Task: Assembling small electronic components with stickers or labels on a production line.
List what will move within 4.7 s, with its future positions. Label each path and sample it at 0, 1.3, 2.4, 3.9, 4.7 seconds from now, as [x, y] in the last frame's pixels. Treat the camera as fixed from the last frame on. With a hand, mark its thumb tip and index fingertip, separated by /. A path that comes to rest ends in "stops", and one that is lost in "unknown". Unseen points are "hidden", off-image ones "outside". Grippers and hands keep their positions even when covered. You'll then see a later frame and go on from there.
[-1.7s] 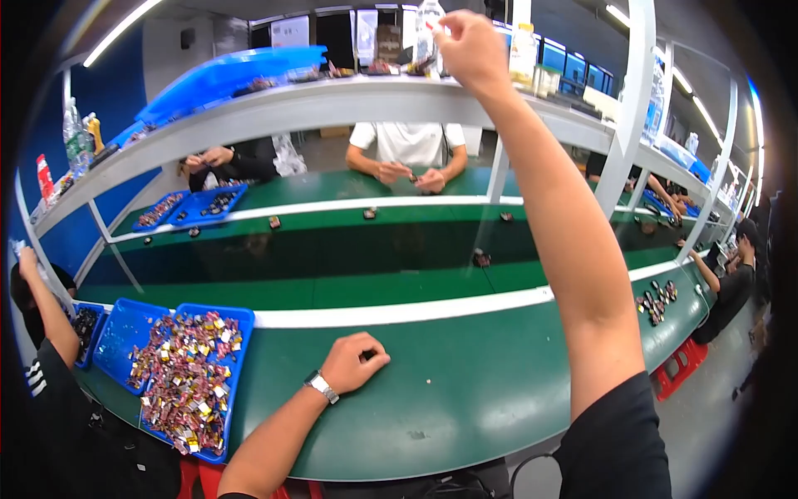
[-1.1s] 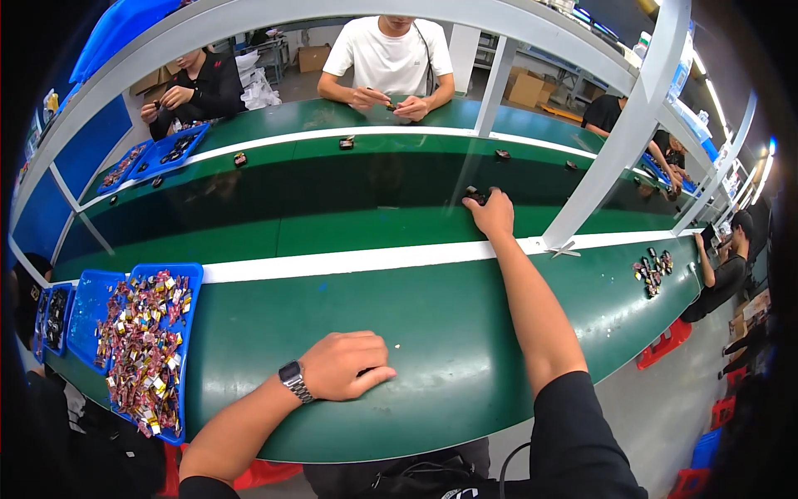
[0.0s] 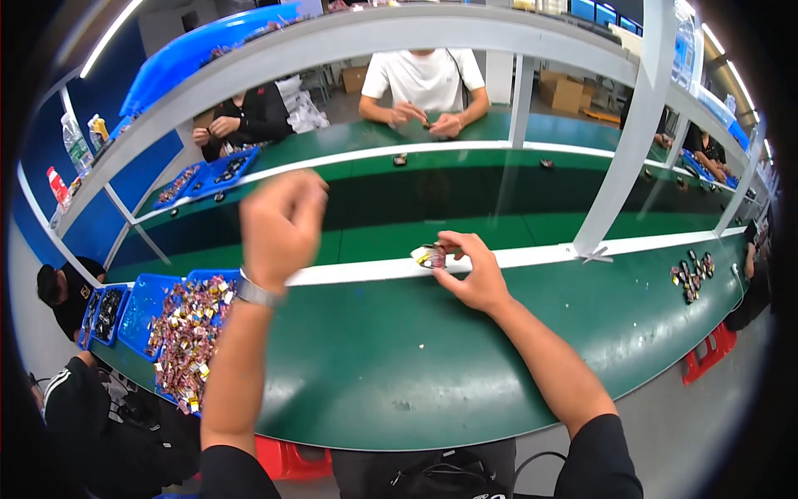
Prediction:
small black electronic component with pink circuit board: [433, 257] [403, 289] [398, 297] [389, 300] [392, 301]
left hand: [317, 187]/[318, 186] [396, 301]/[399, 273] [387, 295]/[393, 280] [378, 297]/[381, 285] [379, 298]/[380, 284]
right hand: [440, 270]/[442, 236] [408, 305]/[402, 298] [402, 302]/[402, 295] [396, 305]/[386, 295] [396, 307]/[391, 295]

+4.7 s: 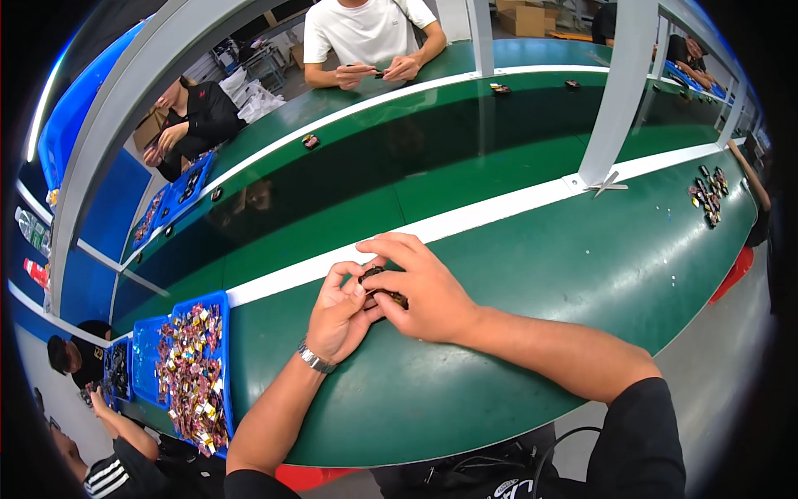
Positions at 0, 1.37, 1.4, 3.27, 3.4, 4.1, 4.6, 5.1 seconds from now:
small black electronic component with pink circuit board: [380, 284] [386, 275] [386, 275] [464, 172] stops
left hand: [361, 288]/[360, 270] [375, 278]/[374, 264] [375, 278]/[375, 264] [394, 272]/[397, 264] [394, 273]/[398, 267] [394, 270]/[397, 266] [325, 272]/[325, 281] [304, 300]/[284, 317]
right hand: [383, 295]/[373, 283] [389, 281]/[387, 271] [390, 281]/[389, 271] unknown

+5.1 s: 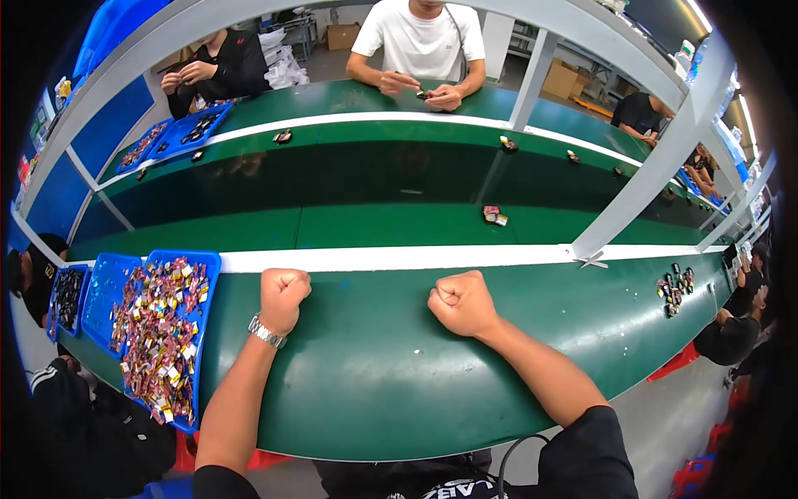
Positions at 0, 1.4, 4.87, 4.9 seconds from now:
left hand: [307, 287]/[283, 298] [275, 252]/[264, 218] [376, 349]/[357, 349] [376, 350]/[357, 350]
right hand: [435, 294]/[462, 300] [483, 280]/[475, 287] [444, 320]/[472, 325] [444, 320]/[472, 325]

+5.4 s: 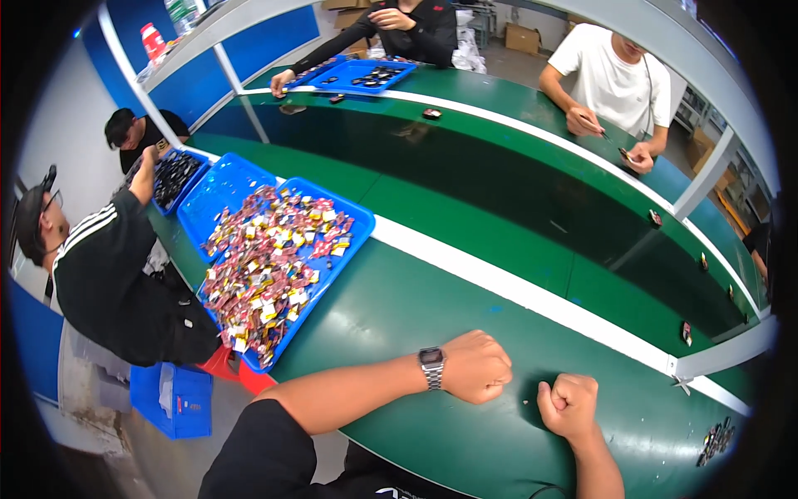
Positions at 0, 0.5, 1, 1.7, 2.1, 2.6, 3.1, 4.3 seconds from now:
left hand: [491, 380]/[478, 376] [541, 382]/[538, 379] [558, 388]/[554, 383] [567, 389]/[563, 384] [568, 386]/[565, 380] [571, 386]/[566, 381] [572, 388]/[570, 381] [582, 386]/[580, 380]
right hand: [543, 385]/[567, 402] [369, 409]/[380, 405] [316, 481]/[293, 470] [316, 446]/[313, 430] [325, 450]/[321, 436] [340, 449]/[319, 433] [344, 446]/[325, 432] [340, 478]/[327, 437]

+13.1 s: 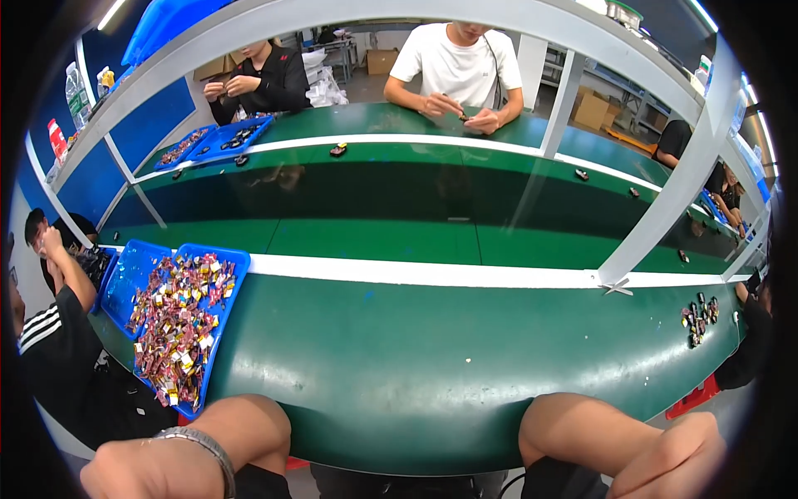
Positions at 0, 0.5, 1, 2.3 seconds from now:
right hand: outside outside [487, 318]/[477, 329] [445, 321]/[453, 318]

